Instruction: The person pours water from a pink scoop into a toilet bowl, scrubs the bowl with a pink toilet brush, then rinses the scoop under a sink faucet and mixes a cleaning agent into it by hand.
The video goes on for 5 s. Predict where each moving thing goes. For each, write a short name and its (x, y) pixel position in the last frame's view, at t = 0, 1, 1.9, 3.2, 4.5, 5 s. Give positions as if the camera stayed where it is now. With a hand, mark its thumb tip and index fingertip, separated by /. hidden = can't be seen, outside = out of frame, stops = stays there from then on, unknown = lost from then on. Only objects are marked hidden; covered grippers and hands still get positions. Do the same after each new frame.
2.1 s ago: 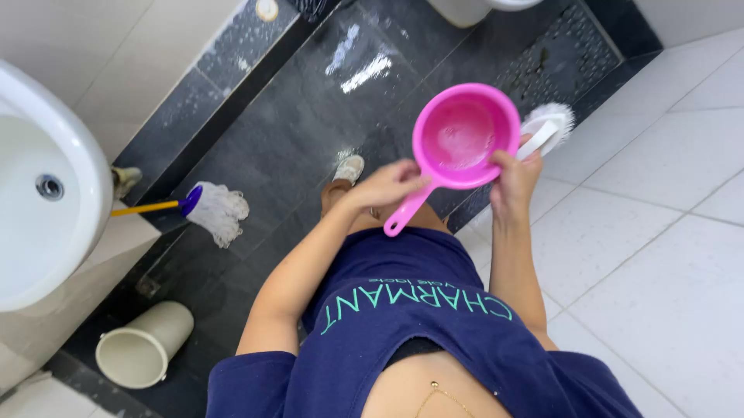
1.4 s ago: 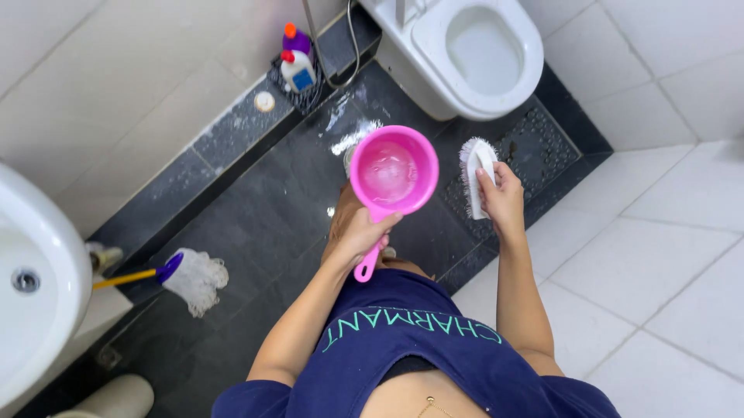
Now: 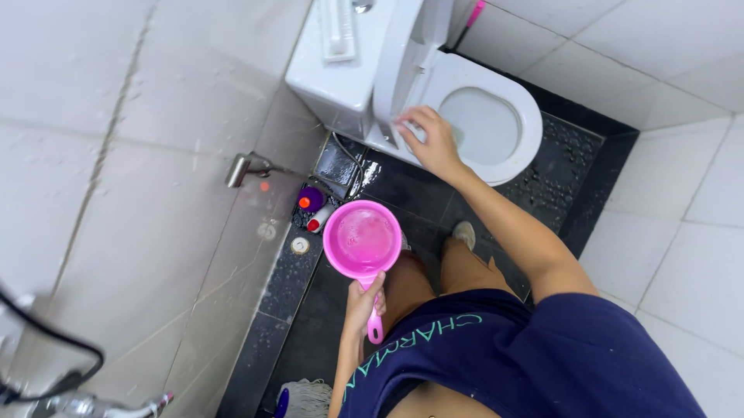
pink plastic water scoop: (363, 242) (429, 220) (441, 174) (462, 82) (479, 74) (499, 65)
pink toilet brush with metal handle: (467, 28) (462, 16) (570, 70) (546, 86) (547, 106) (544, 110)
left hand: (383, 274)/(382, 287) (462, 240)/(459, 239) (469, 192)/(471, 203) (469, 101)/(471, 107) (482, 96)/(482, 104) (502, 86)/(499, 96)
right hand: (399, 129)/(399, 121) (466, 22)/(457, 12) (631, 103)/(638, 103) (547, 164)/(548, 138) (528, 164)/(534, 149) (543, 167)/(547, 152)

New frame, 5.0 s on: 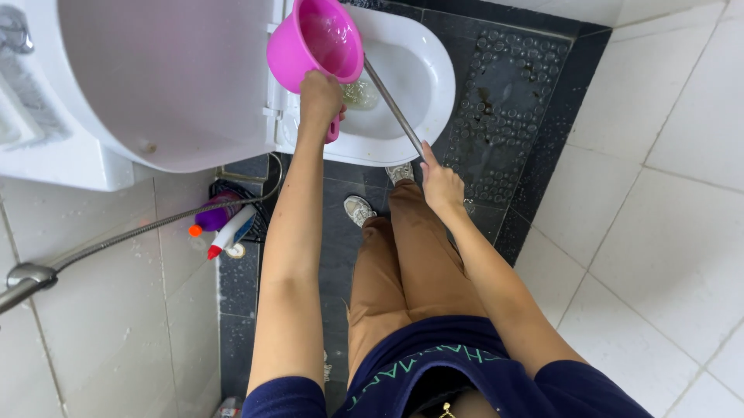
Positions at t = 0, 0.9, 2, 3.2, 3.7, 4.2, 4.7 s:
pink plastic water scoop: (316, 46) (344, 47) (274, 173) (280, 177) (291, 181) (323, 183) (378, 173)
pink toilet brush with metal handle: (391, 104) (459, 111) (399, 92) (358, 194) (394, 205) (439, 202) (471, 190)
left hand: (329, 77)/(335, 88) (343, 87)/(347, 94) (290, 196)/(297, 201) (299, 197)/(301, 206) (306, 203)/(312, 212) (336, 208)/(339, 216) (386, 202)/(384, 207)
right hand: (427, 163)/(432, 138) (472, 187)/(483, 165) (417, 155)/(422, 132) (406, 254)/(406, 230) (424, 276)/(429, 253) (457, 274)/(464, 256) (480, 260)/(490, 241)

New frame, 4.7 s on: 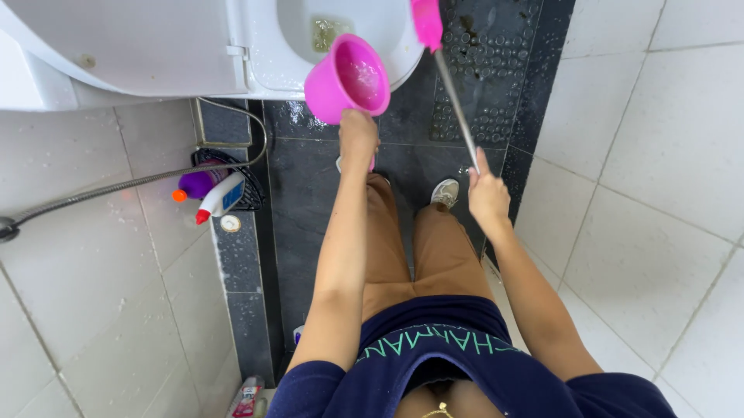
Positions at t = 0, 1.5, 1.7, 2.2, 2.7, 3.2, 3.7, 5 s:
pink plastic water scoop: (348, 80) outside (307, 96) (267, 164) (277, 180) (285, 197) (286, 204) (284, 186)
pink toilet brush with metal handle: (453, 93) (427, 16) (447, 77) (463, 60) (450, 27) outside (451, 14) (292, 125)
left hand: (361, 113)/(361, 122) (342, 44)/(351, 55) (318, 132)/(320, 136) (292, 195)/(290, 198) (304, 210)/(303, 214) (314, 222)/(314, 227) (315, 228)/(314, 232) (312, 214)/(311, 217)
right hand: (473, 170)/(482, 147) (454, 89)/(462, 60) (472, 154)/(480, 126) (486, 130)/(494, 106) (527, 51)/(498, 28) outside (523, 33)/(506, 6) (355, 166)/(349, 145)

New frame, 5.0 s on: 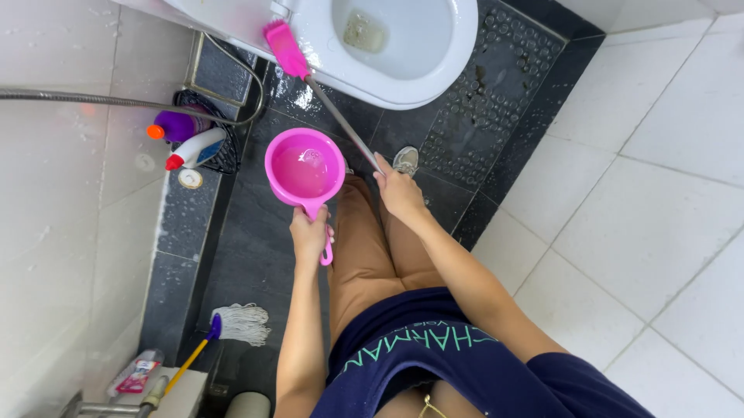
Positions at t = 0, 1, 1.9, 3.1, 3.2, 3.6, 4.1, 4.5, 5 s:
pink plastic water scoop: (305, 170) (287, 177) (246, 191) (282, 144) (293, 128) (339, 89) (340, 119) (351, 109) (351, 100)
pink toilet brush with metal handle: (335, 114) (431, 126) (468, 112) (464, 15) outside outside outside outside outside
left hand: (324, 206)/(320, 207) (305, 212)/(301, 212) (273, 223)/(271, 227) (307, 175)/(307, 181) (321, 162)/(321, 168) (368, 120)/(369, 131) (371, 141)/(374, 152) (380, 131)/(382, 143) (383, 127)/(383, 139)
right hand: (381, 173)/(381, 152) (446, 180)/(442, 177) (468, 192)/(474, 197) (532, 98)/(538, 93) (534, 45)/(539, 43) outside outside outside outside

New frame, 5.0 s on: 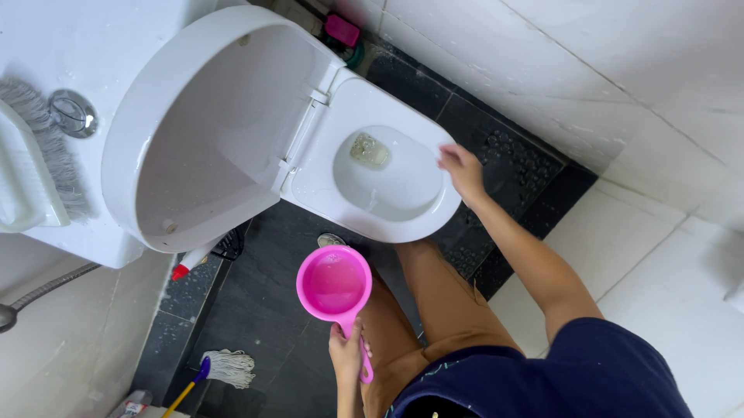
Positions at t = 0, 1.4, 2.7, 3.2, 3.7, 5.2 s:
pink plastic water scoop: (335, 286) outside outside outside outside outside
left hand: (358, 319)/(357, 325) (370, 362)/(364, 356) (458, 301)/(462, 283) (508, 286)/(527, 279) (470, 311)/(495, 306) outside
right hand: (442, 155)/(439, 149) outside outside outside outside outside

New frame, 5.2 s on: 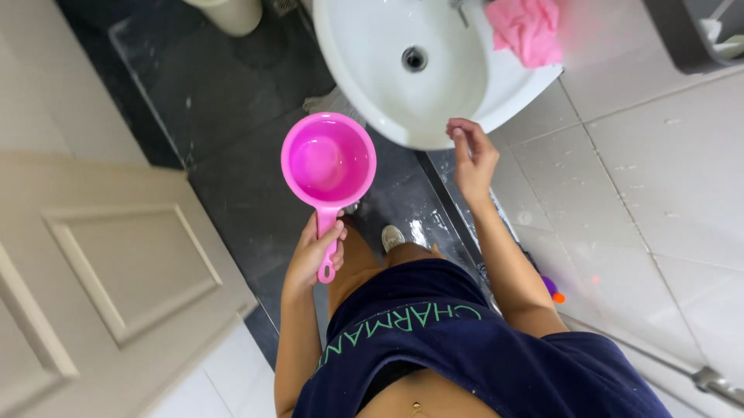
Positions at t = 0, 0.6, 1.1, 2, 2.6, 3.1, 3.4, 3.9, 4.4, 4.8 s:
pink plastic water scoop: (328, 164) outside outside outside stops
pink cleaning cloth: (525, 29) outside outside outside stops
red and pink detergent sachet: hidden outside outside outside outside outside outside outside outside (451, 38)
left hand: (339, 223)/(342, 213) (362, 56)/(359, 57) (390, 66)/(387, 78) outside outside outside (424, 5)/outside (437, 24)/(435, 1) (435, 11)/(429, 14) (430, 64)/(438, 47)
right hand: (456, 129)/(450, 122) (505, 13)/outside (507, 7)/outside outside outside outside outside outside (475, 17)/(482, 19) (480, 48)/(450, 36)

